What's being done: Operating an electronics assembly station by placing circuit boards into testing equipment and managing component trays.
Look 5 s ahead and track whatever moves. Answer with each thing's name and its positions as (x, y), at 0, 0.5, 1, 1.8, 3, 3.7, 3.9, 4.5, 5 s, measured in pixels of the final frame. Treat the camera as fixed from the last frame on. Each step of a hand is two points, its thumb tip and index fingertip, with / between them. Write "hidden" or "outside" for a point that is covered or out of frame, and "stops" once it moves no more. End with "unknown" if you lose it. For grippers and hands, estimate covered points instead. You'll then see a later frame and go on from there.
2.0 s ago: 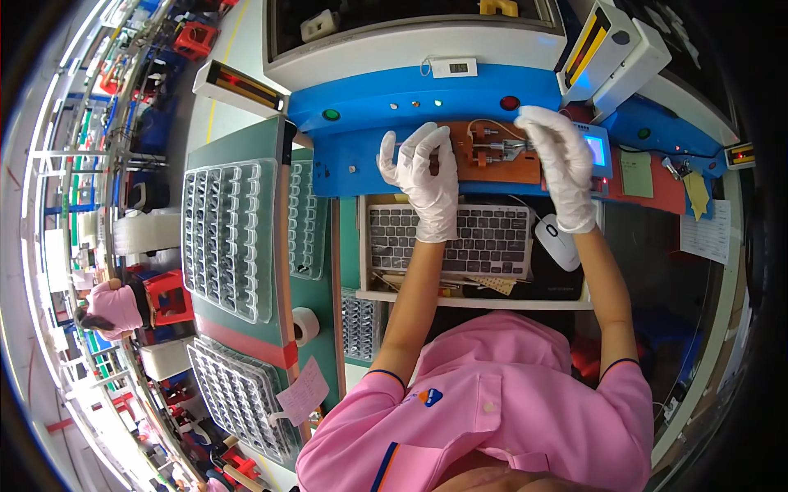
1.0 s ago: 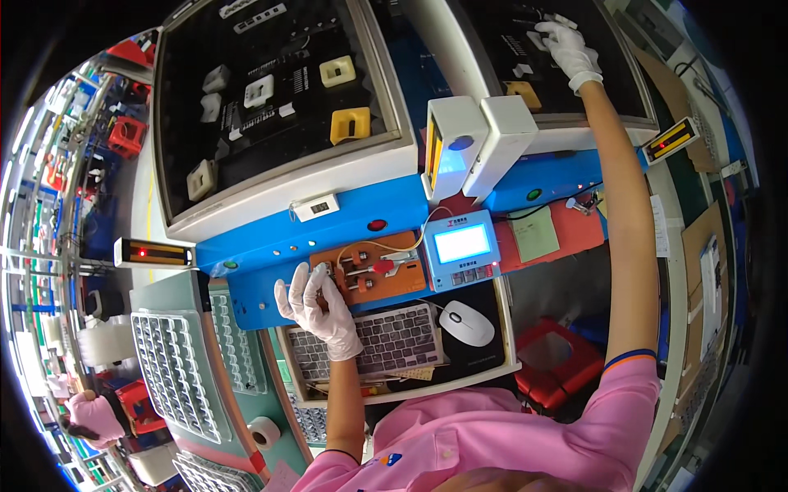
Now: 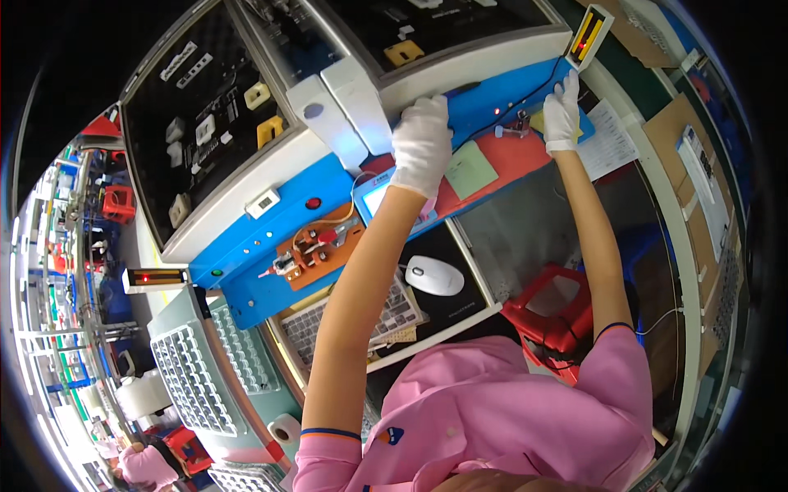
small black earbud: (283, 262) (283, 262) (283, 262) (283, 262) (352, 217) (257, 192) (207, 117) hidden hidden
left hand: (444, 133)/(435, 115) (498, 292)/(488, 288) outside outside (296, 255)/(286, 251) (250, 231)/(234, 219) (185, 154)/(178, 140) (215, 144)/(206, 134) (193, 150)/(186, 133)
right hand: (548, 98)/(571, 74) (411, 172)/(441, 113) (339, 256)/(299, 239) (333, 221)/(322, 216) (357, 223)/(336, 208) (255, 200)/(243, 186) (201, 130)/(196, 118) (217, 119)/(212, 113) (213, 114)/(189, 104)

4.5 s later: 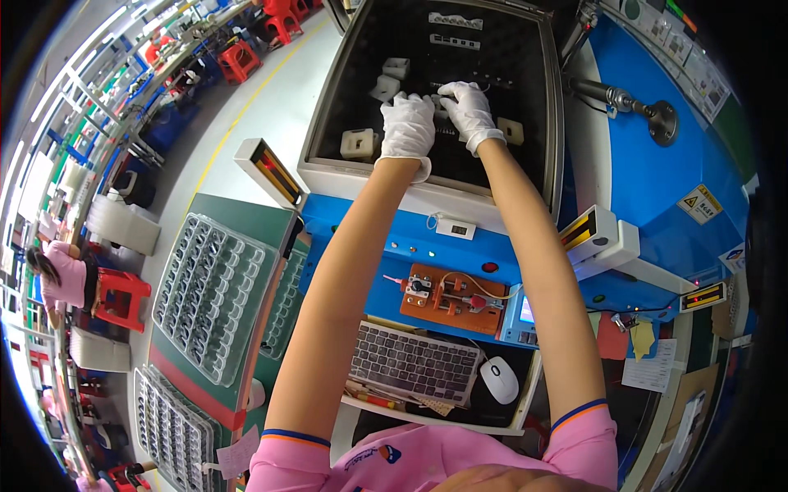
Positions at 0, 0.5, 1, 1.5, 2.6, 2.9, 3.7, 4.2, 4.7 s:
small black earbud: (420, 288) (420, 288) (420, 288) (420, 288) (420, 288) (420, 288) (478, 294) (512, 297) (458, 292)
left hand: (425, 118)/(422, 101) (415, 107)/(422, 86) (406, 235)/(407, 229) (399, 229)/(394, 225) (171, 468)/(168, 473) (166, 470)/(153, 467) (408, 306)/(406, 289) (426, 280)/(432, 268) (418, 282)/(424, 267)
right hand: (442, 100)/(441, 91) (458, 100)/(448, 69) (484, 260)/(490, 249) (491, 252)/(490, 235) (479, 291)/(492, 295) (468, 295)/(482, 295) (468, 291)/(463, 283) (517, 302)/(511, 291) (458, 296)/(456, 284)

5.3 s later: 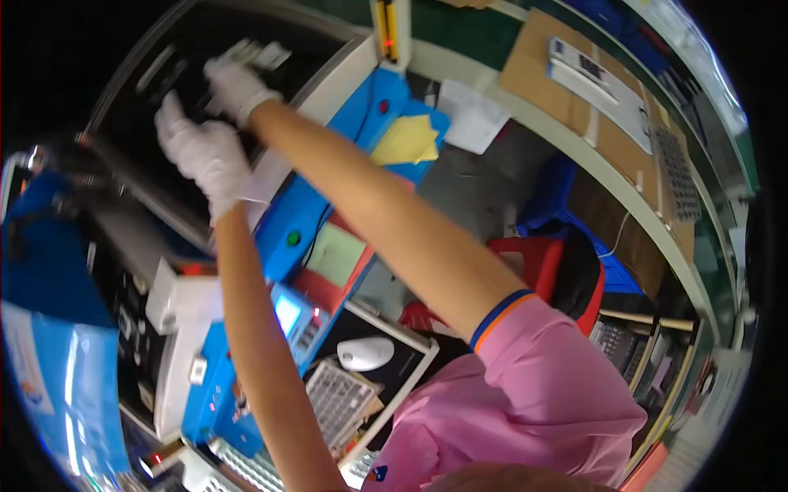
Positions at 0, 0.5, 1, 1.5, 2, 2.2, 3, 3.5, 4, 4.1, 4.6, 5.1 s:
left hand: (197, 119)/(178, 90) (221, 96)/(216, 93) (182, 104)/(169, 97) (315, 277)/(305, 260) (316, 255)/(312, 233) (315, 256)/(309, 233) outside outside outside outside outside outside
right hand: (217, 94)/(211, 78) (215, 98)/(212, 86) (222, 92)/(214, 94) (240, 84)/(211, 81) (383, 123)/(387, 85) (390, 110)/(399, 72) (264, 353)/(242, 354) (260, 344)/(239, 348) (263, 324)/(211, 325) (268, 327)/(221, 332) (260, 346)/(242, 352) (249, 395)/(238, 399)

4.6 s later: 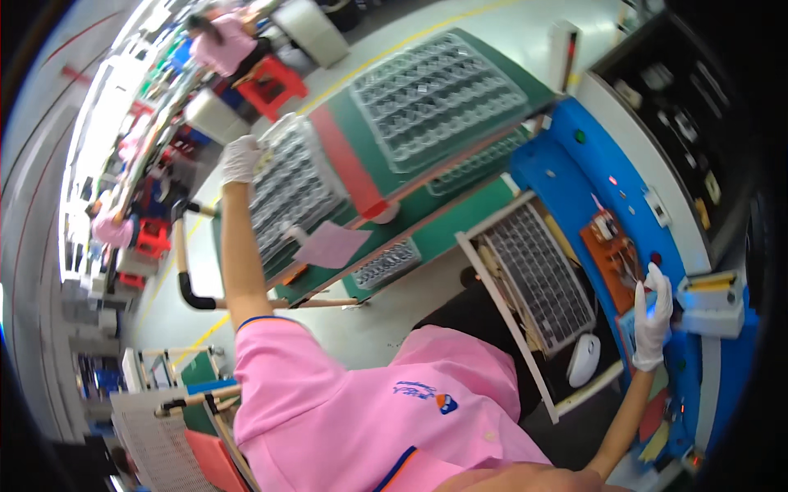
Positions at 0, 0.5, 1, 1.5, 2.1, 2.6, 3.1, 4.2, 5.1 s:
small black earbud: hidden hidden hidden hidden hidden hidden hidden (611, 171) (587, 194)
small black earbud: (606, 226) (622, 252) (637, 278) (650, 306) (660, 228) (698, 133) hidden (694, 131) hidden
small black earbud: hidden hidden (606, 237) (602, 221) (604, 224) (606, 226) (606, 226) (606, 226) hidden
left hand: (260, 146)/(256, 147) (245, 125)/(250, 111) (608, 250)/(613, 233) (606, 226)/(609, 213) (624, 217)/(642, 205) (686, 129)/(682, 122) (692, 97)/(693, 87) (612, 161)/(614, 165) (592, 201)/(593, 182)
right hand: (644, 286)/(649, 266) (606, 231)/(605, 214) (628, 244)/(635, 229) (646, 312)/(653, 299) (654, 230)/(659, 214) (695, 132)/(700, 126) (682, 128)/(682, 126) (636, 257)/(644, 248) (599, 226)/(602, 209)

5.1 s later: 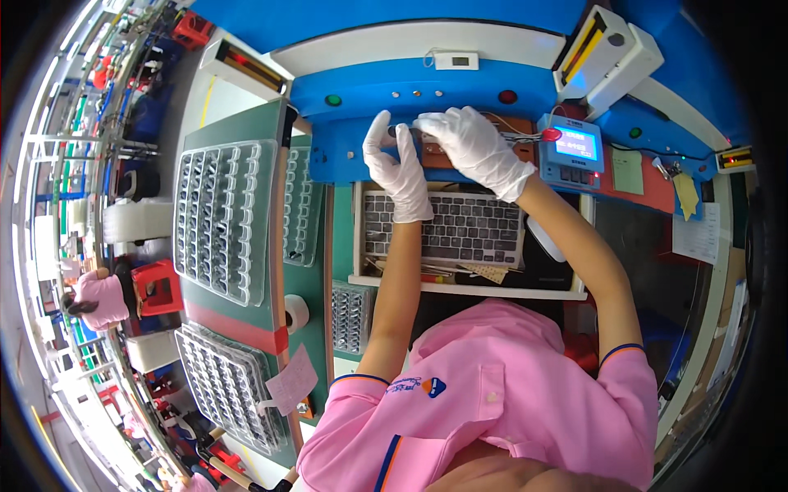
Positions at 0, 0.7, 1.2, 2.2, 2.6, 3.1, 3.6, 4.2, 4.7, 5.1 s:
small black earbud: (393, 130) (432, 131) stops
small black earbud: hidden (551, 142) (490, 143) (663, 23) (661, 25) (659, 26) (656, 28) hidden hidden hidden
left hand: (404, 128)/(385, 115) (442, 134)/(435, 113) (438, 129)/(444, 113) (646, 30)/(641, 25) unknown
right hand: (432, 137)/(418, 123) (550, 149)/(546, 130) (487, 145)/(477, 126) (656, 22)/(656, 13) (646, 20)/(643, 12) unknown

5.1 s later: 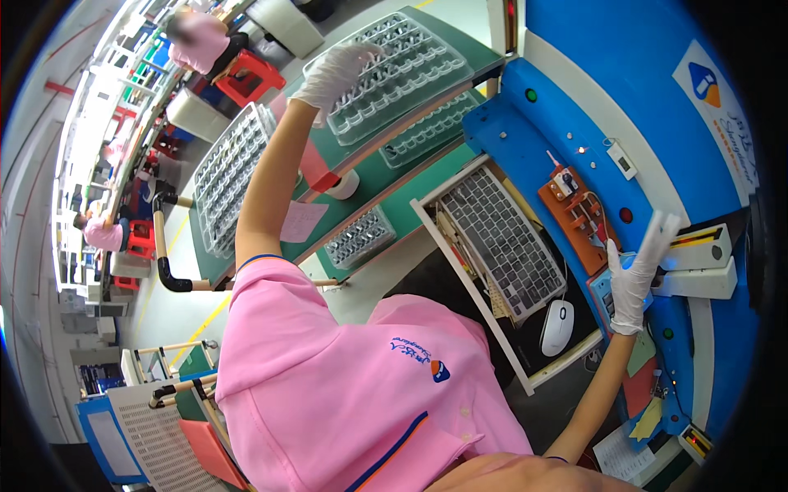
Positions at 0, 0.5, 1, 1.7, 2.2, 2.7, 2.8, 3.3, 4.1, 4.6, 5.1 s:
small black earbud: (565, 181) (565, 181) (565, 181) hidden hidden hidden hidden (621, 251) (660, 132) (663, 84) hidden
small black earbud: hidden hidden hidden hidden (252, 167) (400, 163) (433, 165) (563, 184) stops
red-handled toggle clamp lever: (602, 232) hidden hidden hidden hidden hidden (627, 265) (595, 232) stops
left hand: (364, 57)/(376, 52) (233, 162)/(232, 157) (208, 221)/(205, 216) (216, 230)/(212, 223) (264, 180)/(263, 167) (582, 189)/(591, 184) (574, 188)/(584, 182) (569, 192)/(575, 186) (633, 94)/(650, 86) (653, 77)/(652, 73) (657, 59)/(656, 46)
right hand: (619, 238)/(659, 212) (612, 246)/(616, 217) (602, 237)/(596, 216) (594, 218)/(591, 191) (572, 187)/(566, 165) (602, 258)/(607, 242) (600, 275)/(605, 262) (615, 252)/(624, 241) (675, 104)/(681, 96) (662, 81)/(664, 75) (650, 88)/(650, 84)

